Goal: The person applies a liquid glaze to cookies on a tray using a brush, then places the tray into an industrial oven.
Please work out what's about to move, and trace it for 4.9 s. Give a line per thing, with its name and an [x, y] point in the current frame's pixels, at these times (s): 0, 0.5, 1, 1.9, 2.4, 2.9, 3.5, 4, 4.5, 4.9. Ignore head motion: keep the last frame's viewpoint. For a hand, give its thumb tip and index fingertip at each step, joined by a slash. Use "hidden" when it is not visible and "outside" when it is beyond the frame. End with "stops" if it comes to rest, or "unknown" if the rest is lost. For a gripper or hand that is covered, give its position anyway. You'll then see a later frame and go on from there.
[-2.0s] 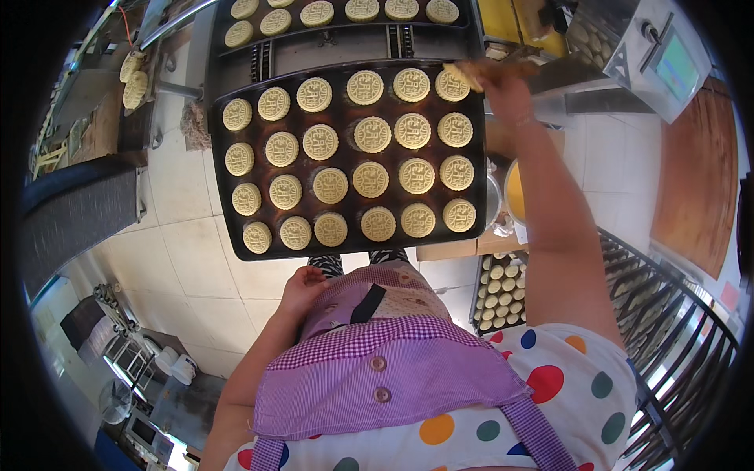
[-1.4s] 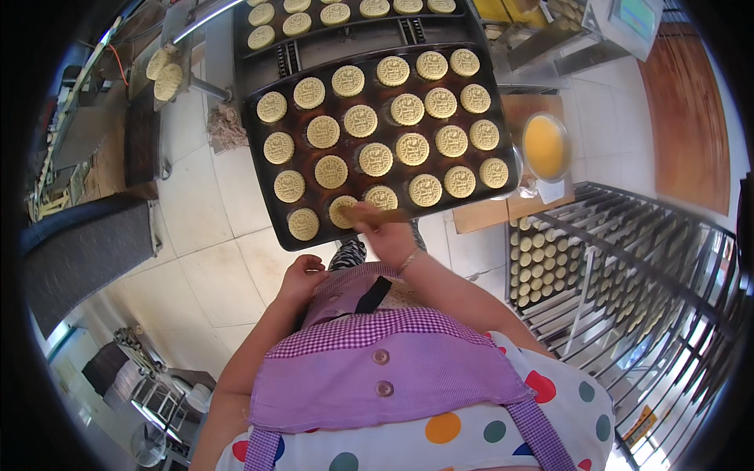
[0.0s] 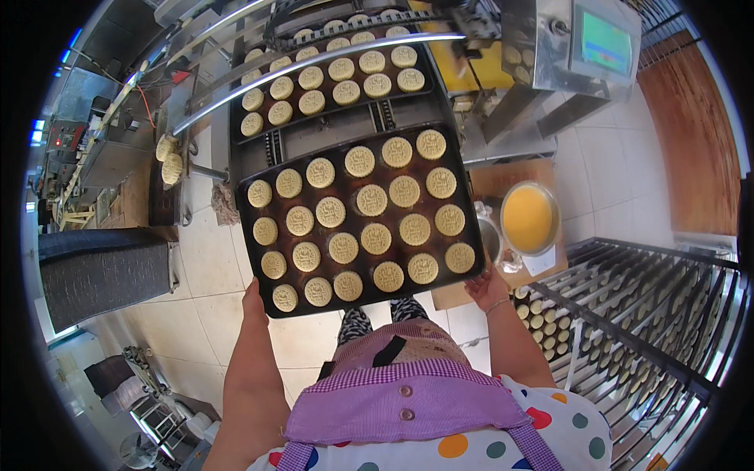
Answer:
black baking tray of mooncakes: [357, 220] [350, 241] [420, 337] [501, 342] [549, 327] stops
left hand: [255, 280]/[261, 279] [249, 285]/[262, 279] [289, 323]/[304, 299] [480, 292]/[477, 275] [465, 333]/[471, 318] [401, 347]/[404, 335] [290, 346]/[293, 333] [229, 335]/[227, 323] [173, 202]/[165, 178] [186, 161]/[183, 124]
right hand: [495, 262]/[479, 267] [491, 252]/[482, 257] [474, 396]/[460, 388] [490, 401]/[476, 396] [516, 377]/[515, 368] [447, 348]/[448, 343] [412, 328]/[415, 321] [202, 206]/[203, 174] [185, 186]/[185, 148] [183, 190]/[182, 160]

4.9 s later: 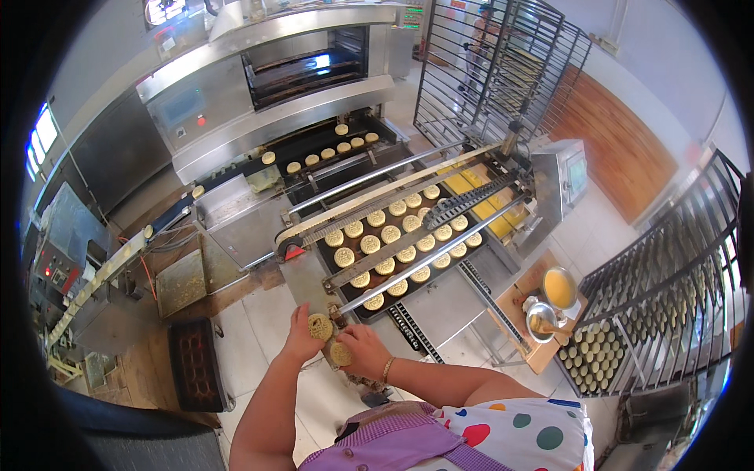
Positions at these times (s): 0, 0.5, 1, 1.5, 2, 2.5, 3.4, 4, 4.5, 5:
round patterned mooncake: [319, 326] [306, 346] outside hidden hidden hidden hidden hidden hidden hidden
round patterned mooncake: [341, 353] [348, 361] [261, 455] outside hidden hidden hidden hidden hidden hidden
left hand: [324, 341]/[307, 305] [321, 357]/[307, 337] outside outside unknown
right hand: [345, 367]/[342, 338] [351, 376]/[352, 348] [277, 459]/[254, 438] outside unknown

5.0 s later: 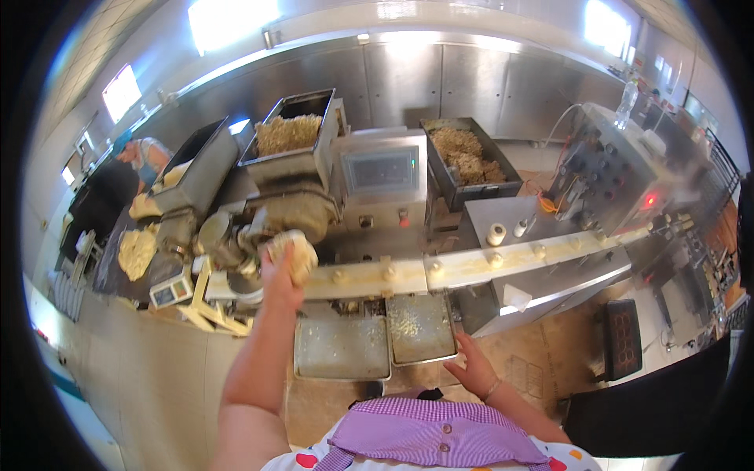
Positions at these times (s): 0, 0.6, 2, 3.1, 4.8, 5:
left hand: [288, 242]/[279, 238] [403, 214]/[405, 193] outside [673, 423]/[675, 418] [710, 366]/[708, 362] [710, 356]/[709, 352]
right hand: [447, 367]/[459, 336] [473, 403]/[484, 393] outside unknown

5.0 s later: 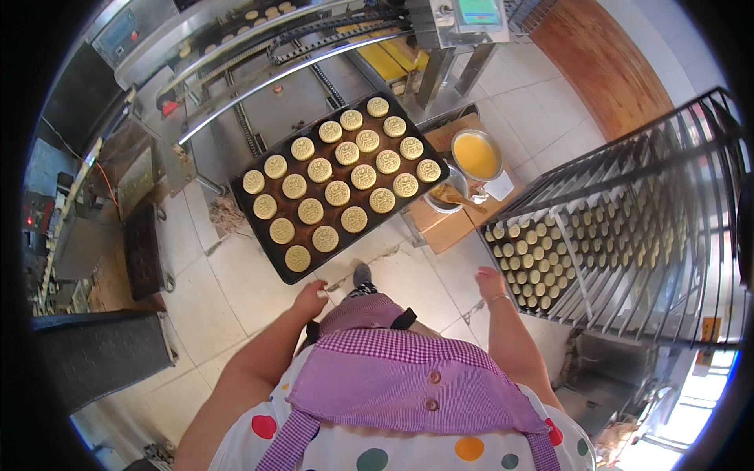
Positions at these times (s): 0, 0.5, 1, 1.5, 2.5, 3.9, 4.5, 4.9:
wooden pastry brush: [456, 197] [462, 200] [460, 197] [458, 178] [512, 156] [334, 134] [302, 148] [382, 107]
left hand: [326, 299]/[325, 285] [375, 176]/[363, 157] [376, 152]/[358, 135] [379, 140]/[364, 121] [410, 196]/[405, 174] [361, 273]/[360, 275] [332, 293]/[336, 300] [326, 306]/[328, 304]
right hand: [477, 278]/[479, 270] [477, 229]/[488, 217] [473, 217]/[478, 214] [461, 197]/[460, 188] [504, 166]/[507, 161] [326, 144]/[327, 130] [298, 157]/[300, 142] [371, 120]/[378, 112]

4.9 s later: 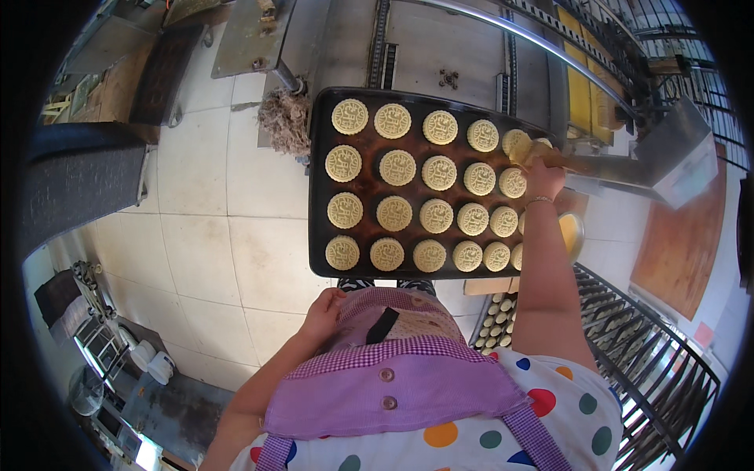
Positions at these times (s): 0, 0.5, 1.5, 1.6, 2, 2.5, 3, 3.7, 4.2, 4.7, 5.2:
wooden pastry brush: [554, 158] [520, 184] [565, 203] [581, 233] [563, 255] [551, 262] [494, 243] [412, 213] [500, 226] [524, 267] [553, 266]
left hand: [344, 303]/[345, 298] [357, 309]/[355, 294] [415, 312]/[411, 298] [418, 315]/[413, 301] [429, 317]/[425, 302] [425, 320]/[421, 305] [390, 323]/[385, 306] [343, 325]/[340, 309] [333, 324]/[330, 308] [339, 323]/[336, 307] [343, 321]/[340, 304]
right hand: [529, 151]/[538, 145] [504, 187]/[513, 181] [553, 208]/[558, 198] [570, 230]/[572, 225] [557, 259]/[561, 256] [547, 263]/[554, 260] [480, 248]/[496, 225] [405, 221]/[423, 197] [482, 230]/[489, 232] [504, 263]/[509, 261] [537, 263]/[540, 264]

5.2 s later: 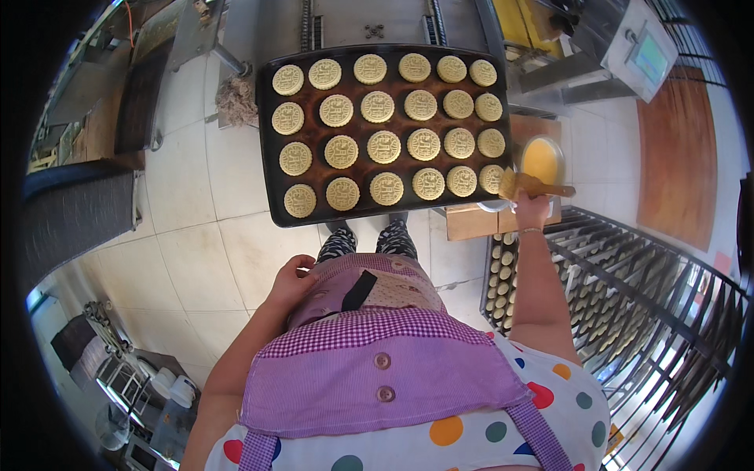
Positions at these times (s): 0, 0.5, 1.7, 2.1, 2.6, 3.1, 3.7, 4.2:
wooden pastry brush: [533, 187] [285, 189] [358, 121] [458, 73] [482, 90] [518, 140] [499, 135] [413, 189]
left hand: [317, 277]/[313, 262] [306, 280]/[301, 266] [317, 280]/[310, 268] [341, 268]/[334, 255] [372, 260]/[364, 247] [352, 265]/[346, 250] [297, 276]/[293, 260] [309, 265]/[306, 248]
right hand: [514, 187]/[520, 189] [292, 207]/[295, 195] [356, 133]/[348, 125] [447, 92]/[451, 92] [484, 94]/[488, 95] [503, 141]/[505, 130] [476, 131]/[483, 136] [409, 193]/[417, 191]

